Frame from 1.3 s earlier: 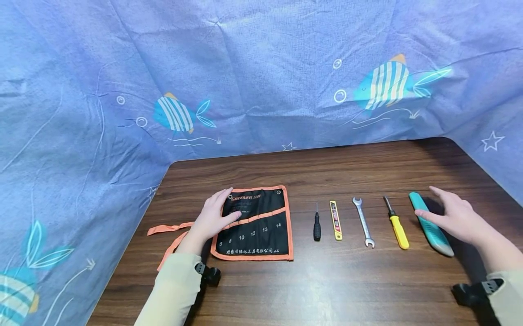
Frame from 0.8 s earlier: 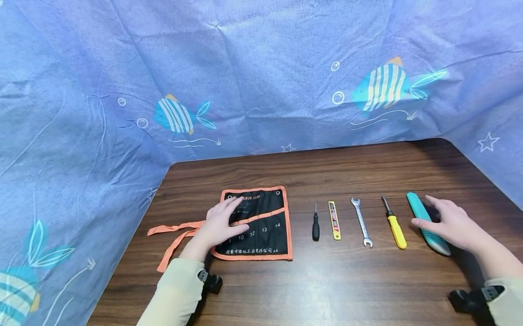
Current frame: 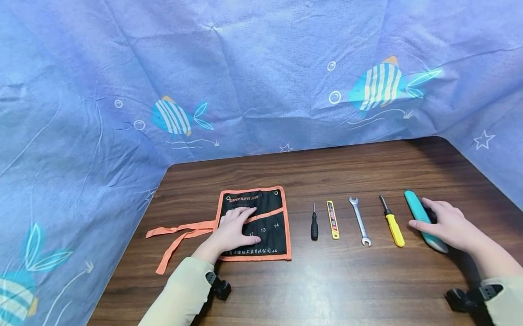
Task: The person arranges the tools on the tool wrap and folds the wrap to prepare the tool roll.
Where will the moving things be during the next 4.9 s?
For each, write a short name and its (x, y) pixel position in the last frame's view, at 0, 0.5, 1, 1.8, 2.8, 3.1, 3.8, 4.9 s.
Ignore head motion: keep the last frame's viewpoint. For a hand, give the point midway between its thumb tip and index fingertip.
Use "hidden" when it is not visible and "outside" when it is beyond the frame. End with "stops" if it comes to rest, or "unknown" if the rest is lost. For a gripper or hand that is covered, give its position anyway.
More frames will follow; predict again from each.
left hand: (258, 224) (258, 225) (257, 226) (255, 228) (253, 225) (244, 210) (250, 223) (248, 225)

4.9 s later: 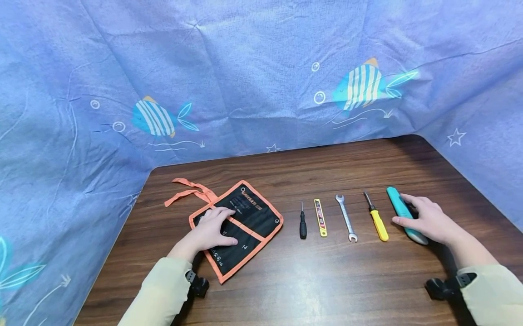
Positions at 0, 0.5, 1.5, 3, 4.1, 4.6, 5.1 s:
teal utility knife: (405, 216) (405, 216) (406, 212) (379, 194) (353, 200) (332, 208) (317, 217)
left hand: (236, 227) (235, 227) (235, 224) (246, 249) (250, 254) stops
right hand: (400, 206) (400, 207) (404, 208) (382, 196) (355, 203) (333, 210) (318, 220)

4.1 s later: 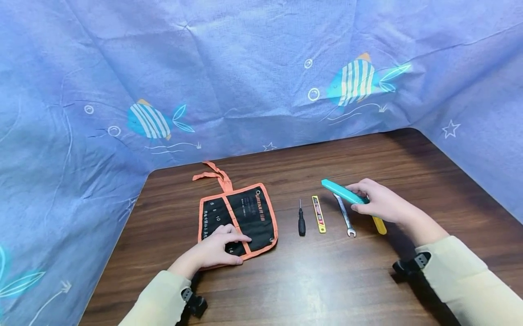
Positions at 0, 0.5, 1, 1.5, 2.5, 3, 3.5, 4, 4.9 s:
teal utility knife: (349, 196) (328, 204) (313, 214) (290, 224) (273, 239) (272, 243) (270, 241) (265, 243) (255, 244)
right hand: (351, 198) (329, 207) (314, 217) (290, 227) (271, 242) (262, 247) (269, 243) (283, 242) (270, 245)

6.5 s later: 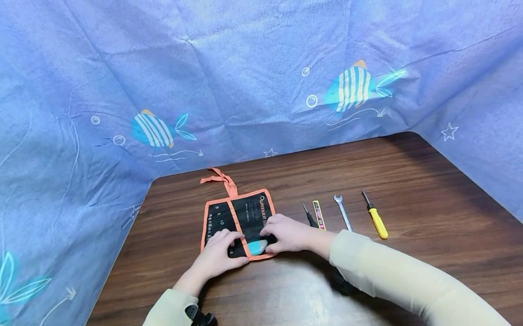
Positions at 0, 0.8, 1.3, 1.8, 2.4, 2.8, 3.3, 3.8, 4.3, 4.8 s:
yellow-handled screwdriver: (375, 216) (375, 216) (375, 216) (375, 216) (378, 216) (379, 215) (372, 210) (347, 209) (323, 212) (295, 218)
right hand: (263, 246) (296, 222) (328, 215) (361, 210) (375, 218) (382, 216) (380, 213) (354, 212) (327, 213) (299, 220)

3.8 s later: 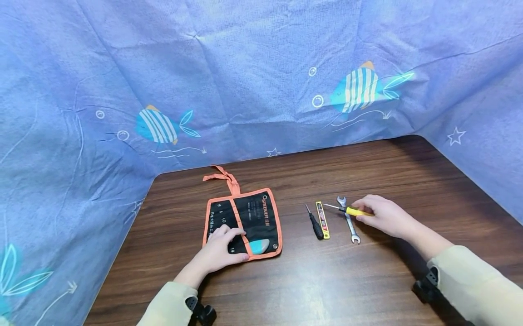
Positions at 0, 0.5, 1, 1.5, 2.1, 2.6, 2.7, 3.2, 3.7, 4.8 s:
yellow-handled screwdriver: (351, 211) (327, 213) (299, 219) (281, 226) (267, 231) (261, 234) (260, 234) (259, 235) (253, 235) (245, 235)
right hand: (357, 214) (331, 214) (302, 221) (284, 228) (269, 233) (266, 233) (272, 232) (280, 234) (273, 235) (264, 236)

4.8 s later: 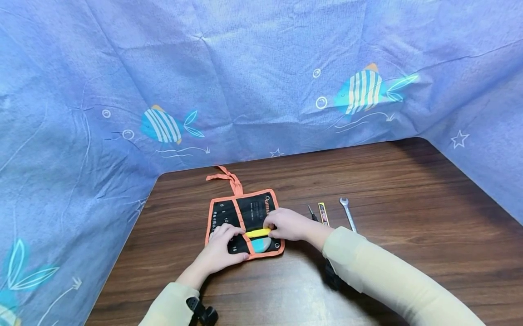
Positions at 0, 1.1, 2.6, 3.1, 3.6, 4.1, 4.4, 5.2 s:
yellow-handled screwdriver: (248, 235) (237, 236) stops
right hand: (267, 236) (255, 237) (281, 222) (314, 219) (341, 216) (351, 221) (353, 223) (352, 226)

